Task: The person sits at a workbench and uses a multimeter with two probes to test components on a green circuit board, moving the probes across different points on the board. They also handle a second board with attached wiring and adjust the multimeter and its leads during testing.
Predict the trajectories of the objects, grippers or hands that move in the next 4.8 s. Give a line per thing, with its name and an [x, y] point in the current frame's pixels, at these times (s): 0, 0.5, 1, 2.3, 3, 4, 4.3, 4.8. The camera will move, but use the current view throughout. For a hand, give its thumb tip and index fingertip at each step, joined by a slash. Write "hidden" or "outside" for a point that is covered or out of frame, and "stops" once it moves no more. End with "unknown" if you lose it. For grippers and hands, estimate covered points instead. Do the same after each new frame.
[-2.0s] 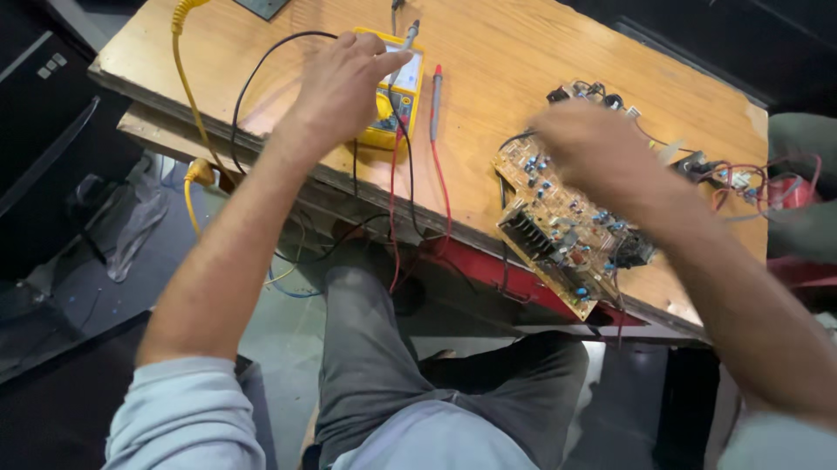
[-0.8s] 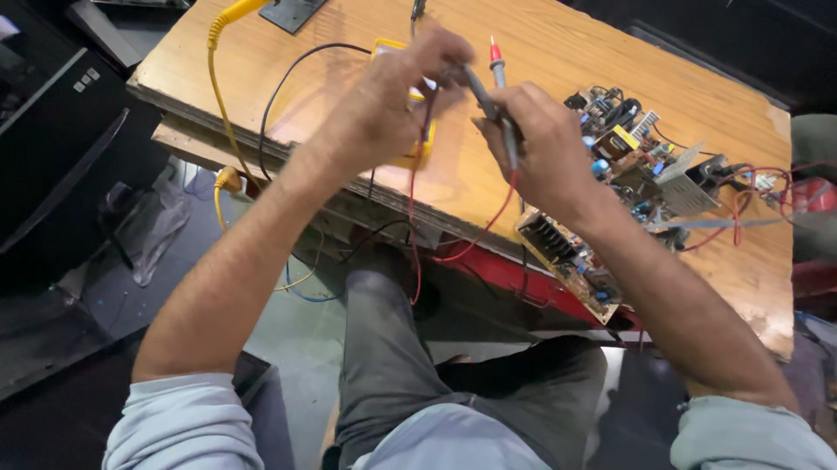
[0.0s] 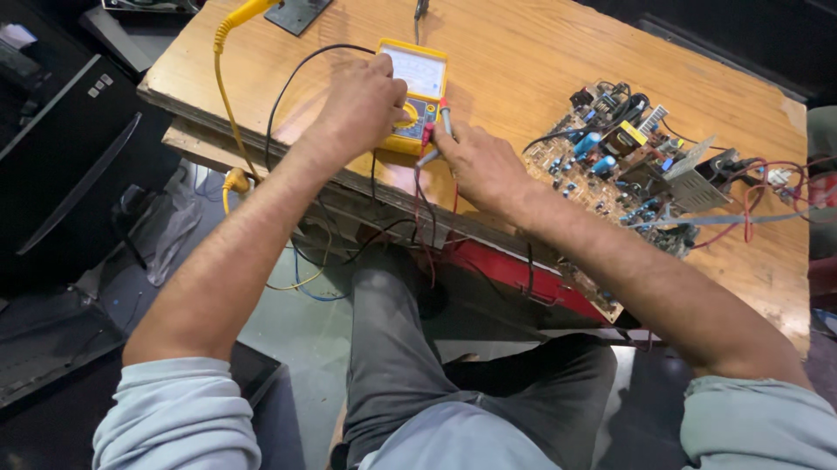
red-tipped multimeter probe: [447, 123] [445, 128] [445, 127] [545, 185] [606, 185] [659, 186] [734, 205] [699, 165]
black-tipped multimeter probe: [433, 154] [429, 161] [427, 159] [467, 159] [505, 188] [542, 199] [594, 172] [597, 173]
left hand: [405, 116]/[394, 104] [403, 101]/[391, 97] [394, 119]/[396, 109] [473, 166]/[487, 138] [519, 192]/[532, 173] [568, 187]/[584, 162] [617, 184]/[627, 164] [609, 182]/[607, 171]
right hand: [460, 163]/[436, 126] [456, 165]/[437, 126] [454, 166]/[436, 124] [535, 183]/[538, 142] [601, 179]/[581, 147] [629, 158]/[623, 145] [692, 179]/[685, 173] [662, 164]/[659, 160]

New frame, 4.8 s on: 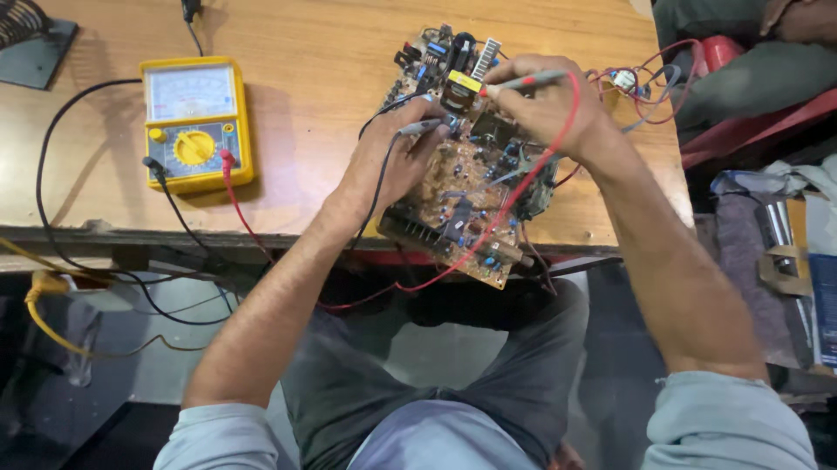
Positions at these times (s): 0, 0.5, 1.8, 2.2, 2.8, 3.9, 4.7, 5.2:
red-tipped multimeter probe: [523, 82] [497, 71] [492, 66] [489, 62] [493, 60] [522, 66] [534, 97] [498, 138]
black-tipped multimeter probe: [426, 125] [445, 95] [456, 83] [456, 85] [453, 81] [443, 46] [432, 71] [458, 74]
left hand: [442, 131]/[437, 120] [467, 114]/[457, 115] [466, 105]/[457, 107] [462, 104]/[453, 103] [461, 100]/[445, 101] [465, 54]/[445, 60] [453, 93]/[437, 96] [465, 99]/[445, 97]
right hand: [489, 93]/[488, 88] [479, 85]/[488, 90] [470, 92]/[481, 87] [468, 89]/[475, 84] [470, 83]/[478, 82] [506, 76]/[515, 75] [509, 98]/[514, 103] [481, 144]/[481, 129]

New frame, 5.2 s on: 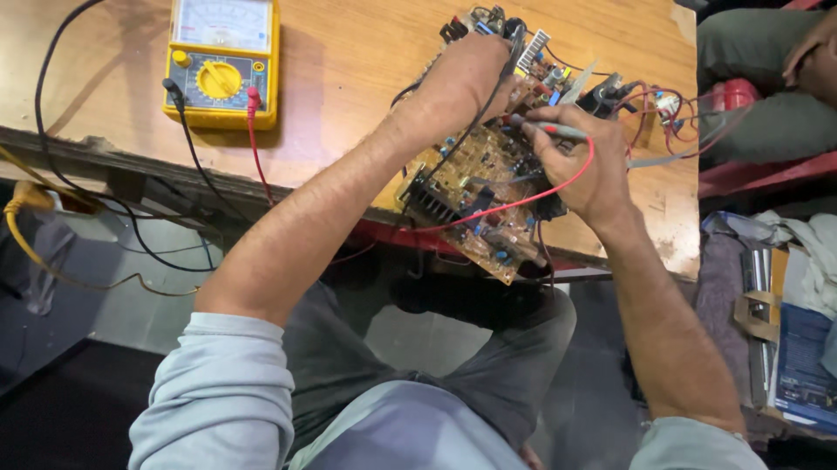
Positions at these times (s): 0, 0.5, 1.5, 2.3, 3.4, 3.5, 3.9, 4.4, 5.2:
large circuit board with green underside: [500, 150] [500, 150] [500, 150] [500, 150] [500, 150] [500, 150] [500, 150] [491, 151] [483, 153]
red-tipped multimeter probe: [549, 128] [545, 133] [546, 131] [547, 127] [574, 374] [626, 367] [732, 277] [647, 212] [635, 139]
black-tipped multimeter probe: [514, 55] [515, 57] [521, 50] [517, 48] [431, 396] [457, 404] [428, 343] [431, 271] [425, 251]
left hand: [516, 83]/[495, 77] [526, 84]/[498, 78] [526, 81]/[501, 74] [523, 82]/[500, 72] [456, 371]/[500, 330] [453, 390]/[501, 360] [445, 299]/[459, 265] [435, 243]/[456, 201] [407, 226]/[443, 185]
right hand: [531, 131]/[533, 115] [526, 139]/[525, 119] [523, 135]/[525, 115] [525, 133]/[526, 114] [523, 426]/[548, 416] [522, 413]/[558, 408] [707, 276]/[719, 255] [625, 197]/[636, 179] [602, 139]/[622, 120]

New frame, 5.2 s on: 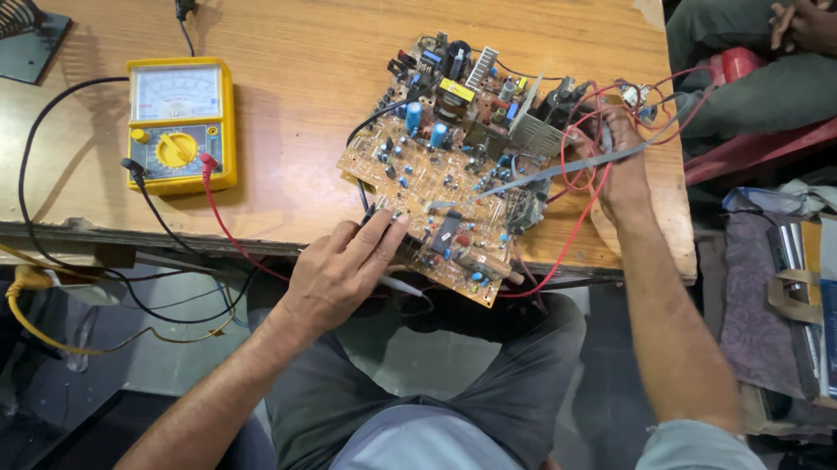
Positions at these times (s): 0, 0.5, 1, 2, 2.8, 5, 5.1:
large circuit board with green underside: [454, 170] [455, 163] [465, 81] [396, 77] [383, 150] [388, 160] [388, 159]
red-tipped multimeter probe: [607, 133] [621, 110] outside hidden [558, 211] hidden hidden
black-tipped multimeter probe: [392, 282] [381, 276] [315, 208] hidden [182, 118] [192, 173] [190, 172]
left hand: [374, 259]/[401, 215] [366, 258]/[383, 195] [373, 175]/[327, 94] outside [208, 100]/[248, 135] [223, 157]/[257, 174] [223, 158]/[256, 173]
right hand: [573, 138]/[589, 116] [591, 109]/[601, 96] outside [551, 48]/[539, 47] [524, 205]/[520, 201] unknown

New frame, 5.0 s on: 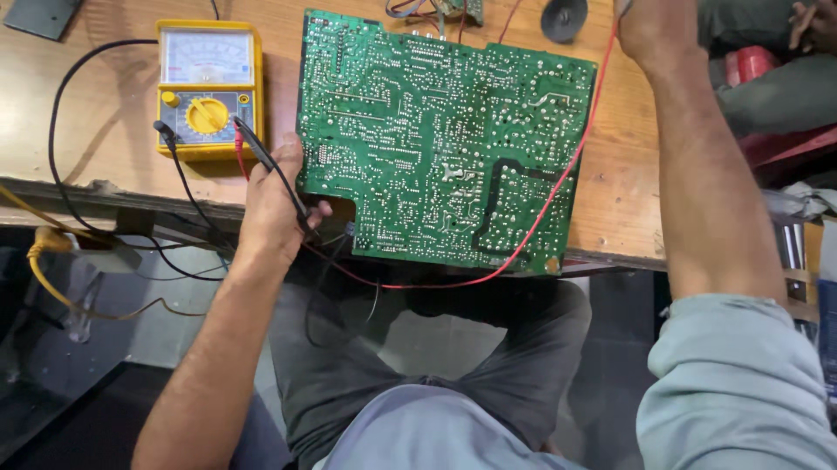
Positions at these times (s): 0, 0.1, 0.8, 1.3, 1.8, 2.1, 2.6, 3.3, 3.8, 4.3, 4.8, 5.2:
large circuit board with green underside: [442, 144] [443, 143] [443, 140] [452, 128] stops
red-tipped multimeter probe: hidden hidden [600, 166] [626, 148] [570, 211] [535, 217] [530, 214] [530, 212] [526, 211] [528, 208] [537, 193] [542, 196]
black-tipped multimeter probe: [259, 149] [257, 148] [252, 143] [258, 192] [416, 229] [429, 225] [430, 214] [435, 213] [437, 213] [441, 213] [452, 199] [446, 193]
left hand: [289, 135]/[316, 152] [289, 136]/[314, 151] [281, 133]/[304, 140] [279, 138]/[290, 124] [449, 205]/[440, 168] [459, 206]/[462, 171] [451, 198]/[451, 171] [455, 195]/[458, 170] [458, 195]/[462, 170] [462, 195]/[467, 169] [471, 182]/[472, 157] [470, 179]/[468, 153]

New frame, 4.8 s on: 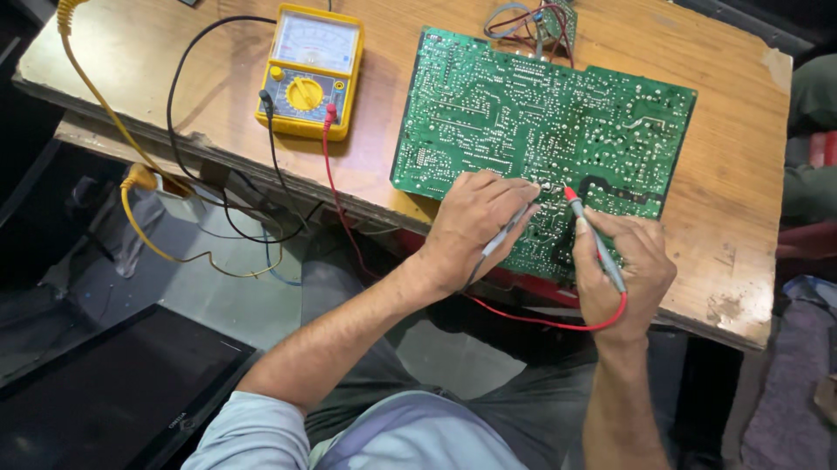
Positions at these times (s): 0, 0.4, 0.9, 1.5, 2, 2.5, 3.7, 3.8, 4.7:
red-tipped multimeter probe: [595, 239] [601, 243] [491, 223] [477, 202] [500, 224] [504, 225] stops
black-tipped multimeter probe: [509, 227] [505, 221] [487, 272] [615, 267] [591, 249] [589, 246] [588, 246] [588, 246] [586, 234]
left hand: [530, 215]/[537, 192] [531, 212]/[536, 187] [529, 276]/[526, 227] [485, 248]/[519, 209] [502, 230]/[520, 199] [512, 232]/[522, 200] stops
right hand: [584, 226]/[589, 209] [590, 229]/[597, 218] [517, 284]/[530, 258] [592, 241]/[606, 227] [572, 230]/[579, 208] [569, 227]/[576, 206] [569, 229]/[575, 206] [570, 228]/[577, 207] [567, 217]/[575, 195]

